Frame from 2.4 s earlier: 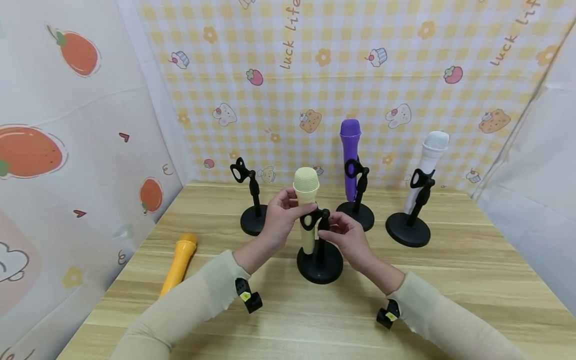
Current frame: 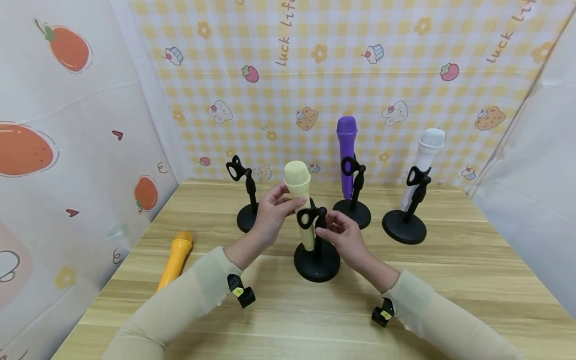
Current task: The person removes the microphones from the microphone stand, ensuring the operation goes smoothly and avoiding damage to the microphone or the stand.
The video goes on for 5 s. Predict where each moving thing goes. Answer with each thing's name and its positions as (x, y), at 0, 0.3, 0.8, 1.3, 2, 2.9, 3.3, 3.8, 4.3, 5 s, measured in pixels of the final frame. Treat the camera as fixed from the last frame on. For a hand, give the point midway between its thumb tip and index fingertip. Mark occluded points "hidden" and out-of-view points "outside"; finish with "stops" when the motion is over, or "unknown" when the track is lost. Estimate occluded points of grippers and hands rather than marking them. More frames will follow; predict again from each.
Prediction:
cream yellow microphone: (303, 208) (302, 207) (301, 204) (300, 203) (298, 202) (293, 201) (285, 205) (283, 210) (282, 218) (277, 229)
left hand: (299, 192) (299, 191) (297, 189) (295, 188) (290, 185) (283, 182) (277, 184) (276, 187) (277, 192) (273, 200)

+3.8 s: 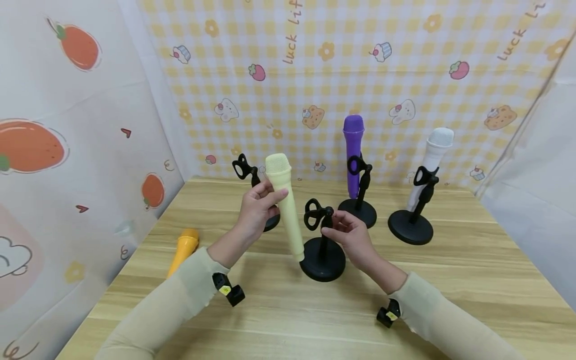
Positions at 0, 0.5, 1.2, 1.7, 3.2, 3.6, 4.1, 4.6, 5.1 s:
cream yellow microphone: (289, 209) (288, 217) (283, 228) (277, 235) (260, 252) (250, 256) (241, 261) (234, 268) (229, 274)
black microphone stand: (324, 246) (325, 246) (325, 246) (326, 245) (321, 221) (319, 216) (318, 212) (316, 204) (315, 201)
left hand: (282, 186) (282, 191) (279, 198) (274, 205) (257, 221) (247, 224) (238, 228) (235, 236) (231, 242)
right hand: (323, 225) (323, 226) (324, 225) (326, 223) (323, 199) (320, 192) (318, 189) (317, 179) (314, 173)

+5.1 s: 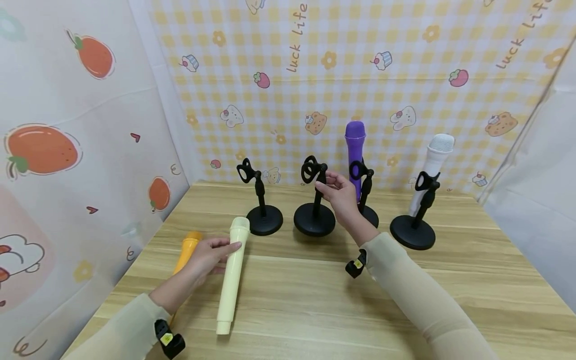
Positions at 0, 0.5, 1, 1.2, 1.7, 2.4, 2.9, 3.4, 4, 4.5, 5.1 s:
cream yellow microphone: (232, 275) (225, 277) (220, 279) (220, 280) (217, 282) stops
left hand: (234, 244) (226, 246) (222, 248) (222, 249) (221, 252) stops
right hand: (316, 177) (314, 173) (313, 170) (313, 169) (310, 167) (310, 167) (311, 168) (311, 170) (311, 173) stops

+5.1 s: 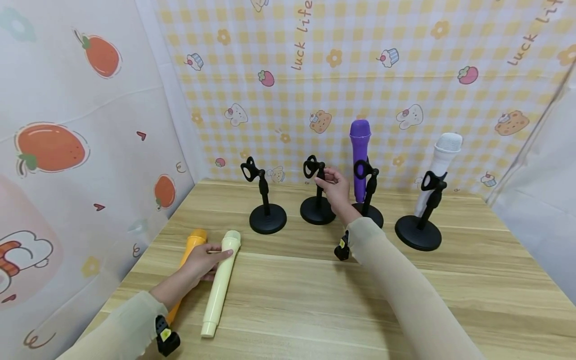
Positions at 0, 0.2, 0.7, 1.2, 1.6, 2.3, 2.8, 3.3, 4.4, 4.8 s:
left hand: (224, 252) (223, 252) (223, 252) (222, 251) (220, 251) (215, 244) (214, 236) (224, 228) (280, 224) (298, 216)
right hand: (315, 174) (316, 174) (315, 174) (315, 174) (316, 174) (317, 174) (322, 180) (325, 186) (346, 194) (359, 192)

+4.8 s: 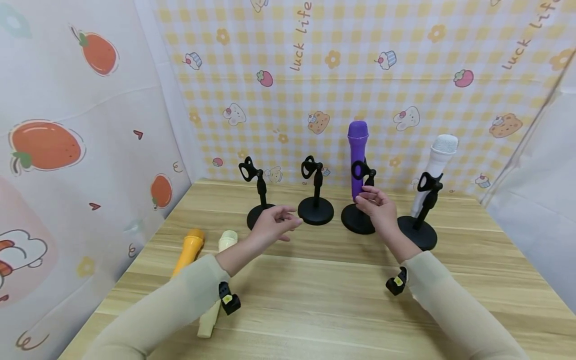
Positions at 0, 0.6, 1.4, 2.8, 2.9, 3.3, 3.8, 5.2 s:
left hand: (296, 216) (316, 199) (336, 175) (356, 147) stops
right hand: (357, 192) (375, 188) (372, 183) (364, 178) stops

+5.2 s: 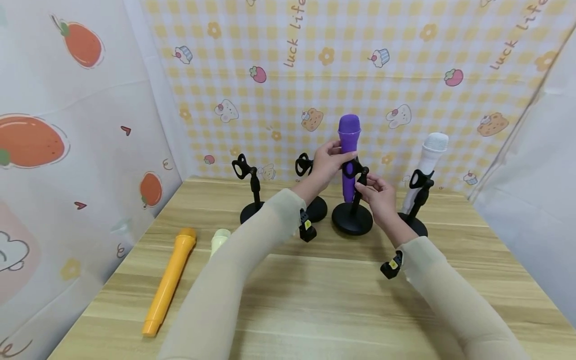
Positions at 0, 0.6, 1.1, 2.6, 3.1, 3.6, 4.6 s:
purple microphone: (349, 158) (345, 164) (342, 171) (338, 191) (336, 194) stops
black microphone stand: (356, 201) (353, 207) (351, 216) (347, 237) (345, 240) stops
left hand: (349, 145) (346, 151) (344, 157) (338, 180) (336, 184) stops
right hand: (357, 178) (354, 186) (352, 193) (348, 215) (348, 219) stops

